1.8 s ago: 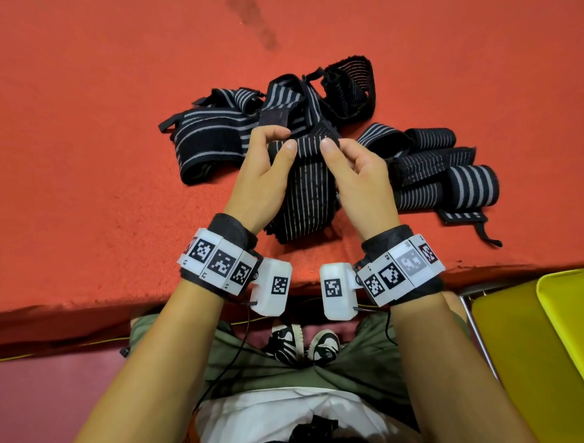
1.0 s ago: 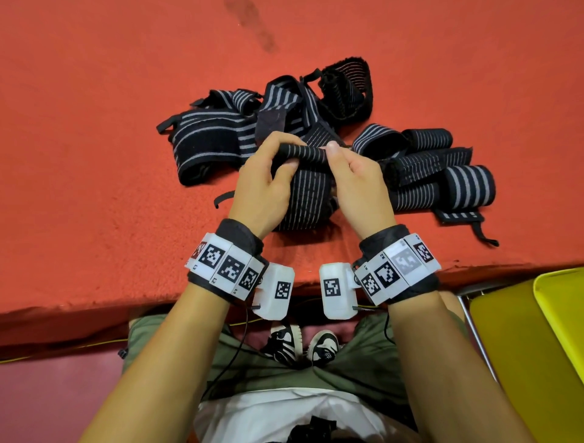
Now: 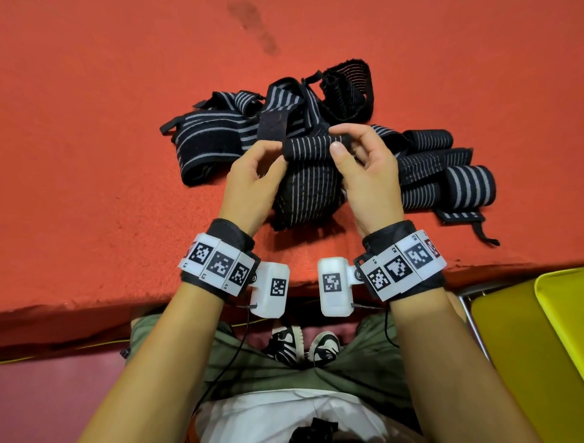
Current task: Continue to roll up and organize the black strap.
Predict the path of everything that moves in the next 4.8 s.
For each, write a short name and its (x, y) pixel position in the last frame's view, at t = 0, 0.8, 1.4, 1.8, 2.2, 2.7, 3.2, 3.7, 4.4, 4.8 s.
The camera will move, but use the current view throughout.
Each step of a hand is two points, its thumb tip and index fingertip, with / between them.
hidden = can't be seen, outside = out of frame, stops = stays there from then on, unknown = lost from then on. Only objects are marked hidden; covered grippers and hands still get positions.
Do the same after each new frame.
left hand: (284, 158)/(291, 150) (292, 187)/(304, 160) (307, 156)/(301, 158) (308, 153)/(299, 146) (300, 156)/(295, 152) (302, 144)/(304, 151) (308, 145)/(314, 162) (302, 157)/(301, 144) (299, 165)/(303, 143) (304, 135)/(311, 137)
right hand: (333, 148)/(329, 134) (333, 146)/(333, 131) (325, 157)/(324, 150) (332, 145)/(322, 154) (326, 152)/(320, 151) (326, 156)/(324, 139) (326, 156)/(323, 151) (329, 147)/(307, 151) (329, 148)/(318, 155) (325, 149)/(324, 143)

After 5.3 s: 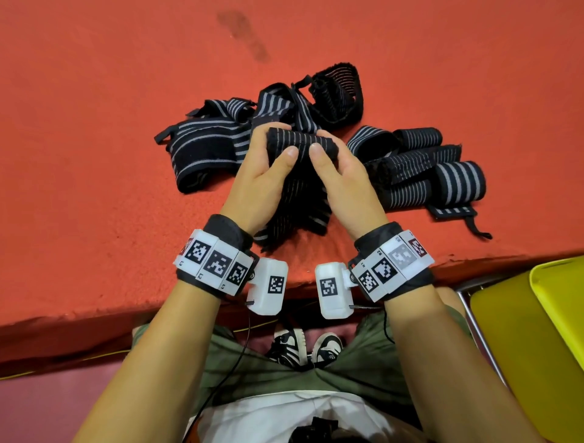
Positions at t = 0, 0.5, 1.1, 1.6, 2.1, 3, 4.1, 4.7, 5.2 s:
black strap with thin pinstripes: (302, 155) (304, 166) (294, 164) (306, 166) (313, 160) (310, 163) (307, 169) stops
left hand: (291, 148)/(290, 134) (295, 156)/(296, 145) (282, 144)/(288, 137) (298, 145)/(300, 146) (312, 164)/(303, 150) (302, 160)/(295, 147) (305, 160)/(302, 141) (295, 164)/(281, 126) (292, 158)/(292, 140)
right hand: (308, 144)/(311, 132) (320, 146)/(314, 138) (306, 159)/(305, 135) (316, 150)/(317, 138) (315, 155)/(324, 137) (322, 147)/(317, 141) (320, 150)/(310, 144) stops

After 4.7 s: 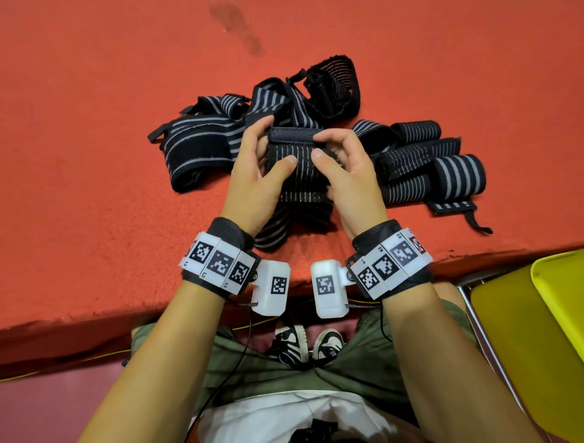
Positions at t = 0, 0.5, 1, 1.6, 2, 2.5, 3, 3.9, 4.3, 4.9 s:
black strap with thin pinstripes: (301, 166) (301, 169) (302, 174) (302, 148) (309, 147) (366, 138) (460, 122) (459, 141) stops
black strap with wide grey stripes: (372, 134) (372, 134) (372, 134) (372, 134) (372, 134) (372, 134) (372, 134) (372, 134) (378, 126) (318, 120)
left hand: (289, 162)/(274, 123) (285, 156)/(285, 137) (289, 151)/(293, 147) (309, 158)/(295, 133) (310, 156)/(310, 145) (369, 138)/(356, 152) (459, 125)/(464, 108) (379, 127)/(393, 124) (345, 165)/(355, 143) (291, 127)/(294, 137)
right hand: (312, 152)/(311, 139) (314, 150)/(308, 141) (314, 156)/(304, 150) (315, 179)/(320, 130) (323, 149)/(334, 123) (380, 123)/(382, 119) (486, 109)/(489, 90) (418, 119)/(398, 112) (357, 155)/(353, 142) (344, 133)/(337, 136)

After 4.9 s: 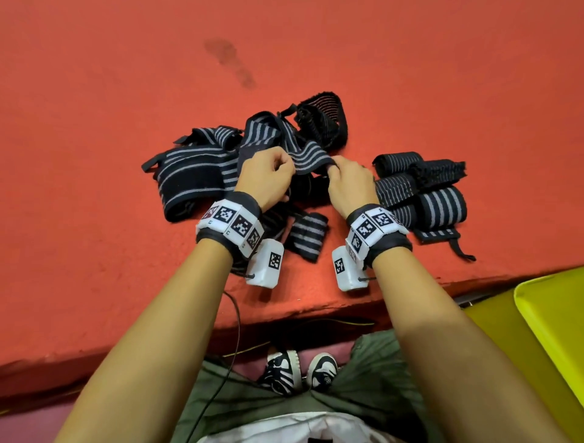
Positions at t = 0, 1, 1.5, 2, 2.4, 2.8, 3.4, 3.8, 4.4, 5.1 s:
black strap with wide grey stripes: (310, 163) (311, 148) (333, 136) (370, 139) (376, 141) (389, 123) (275, 189) (237, 224) (239, 228) (270, 219)
left hand: (284, 161)/(287, 170) (305, 167)/(297, 132) (322, 171)/(315, 148) (354, 182)/(349, 163) (347, 165)/(340, 165) (352, 140)/(350, 137) (249, 164)/(265, 166) (216, 201)/(221, 177) (226, 197)/(216, 168) (262, 200)/(259, 166)
right hand: (334, 166)/(328, 168) (339, 167)/(327, 158) (362, 149)/(350, 133) (394, 160)/(377, 150) (388, 171)/(381, 168) (394, 158)/(386, 136) (295, 188)/(284, 179) (273, 211)/(259, 210) (276, 229)/(277, 216) (293, 183)/(291, 187)

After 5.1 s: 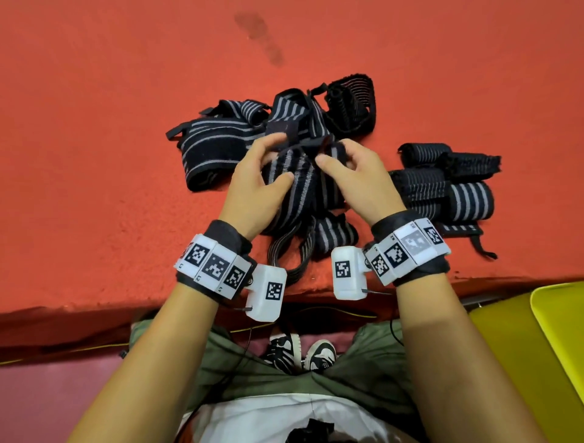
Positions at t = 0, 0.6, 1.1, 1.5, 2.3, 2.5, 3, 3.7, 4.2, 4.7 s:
black strap with wide grey stripes: (303, 187) (306, 191) (315, 201) (317, 202) (311, 209) (309, 207) (309, 201) (308, 177) (307, 170) (319, 177)
left hand: (288, 175)/(289, 139) (296, 166)/(285, 155) (308, 159)/(309, 161) (318, 162)/(324, 155) (300, 179)/(311, 159) (299, 171)/(310, 159) (308, 159)/(311, 154) (300, 140)/(306, 145) (297, 139)/(297, 130) (309, 157)/(303, 123)
right hand: (321, 160)/(319, 163) (326, 168)/(317, 162) (323, 173)/(326, 171) (322, 167)/(327, 171) (325, 179)/(334, 184) (317, 177)/(326, 184) (313, 175)/(309, 174) (319, 135)/(311, 148) (316, 129)/(335, 162) (323, 135)/(336, 149)

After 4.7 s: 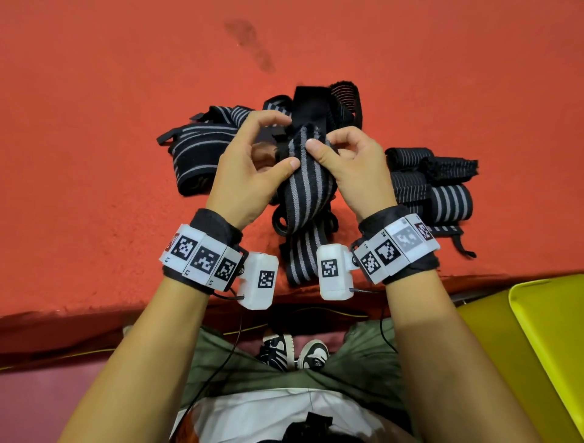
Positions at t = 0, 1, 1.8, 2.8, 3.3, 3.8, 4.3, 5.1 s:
black strap with wide grey stripes: (306, 181) (296, 193) (294, 168) (288, 153) (288, 149) (287, 144) (289, 151) (298, 187)
left hand: (295, 162)/(289, 130) (286, 165)/(284, 161) (284, 140)/(282, 153) (270, 127)/(266, 137) (264, 124)/(257, 134) (265, 117)/(259, 130) (273, 123)/(266, 123) (276, 139)/(291, 130)
right hand: (308, 141)/(322, 155) (301, 167)/(302, 150) (309, 157)/(306, 152) (311, 185)/(308, 180) (311, 173)/(294, 163) (310, 154)/(313, 154) (307, 164)/(306, 157) (292, 170)/(306, 133)

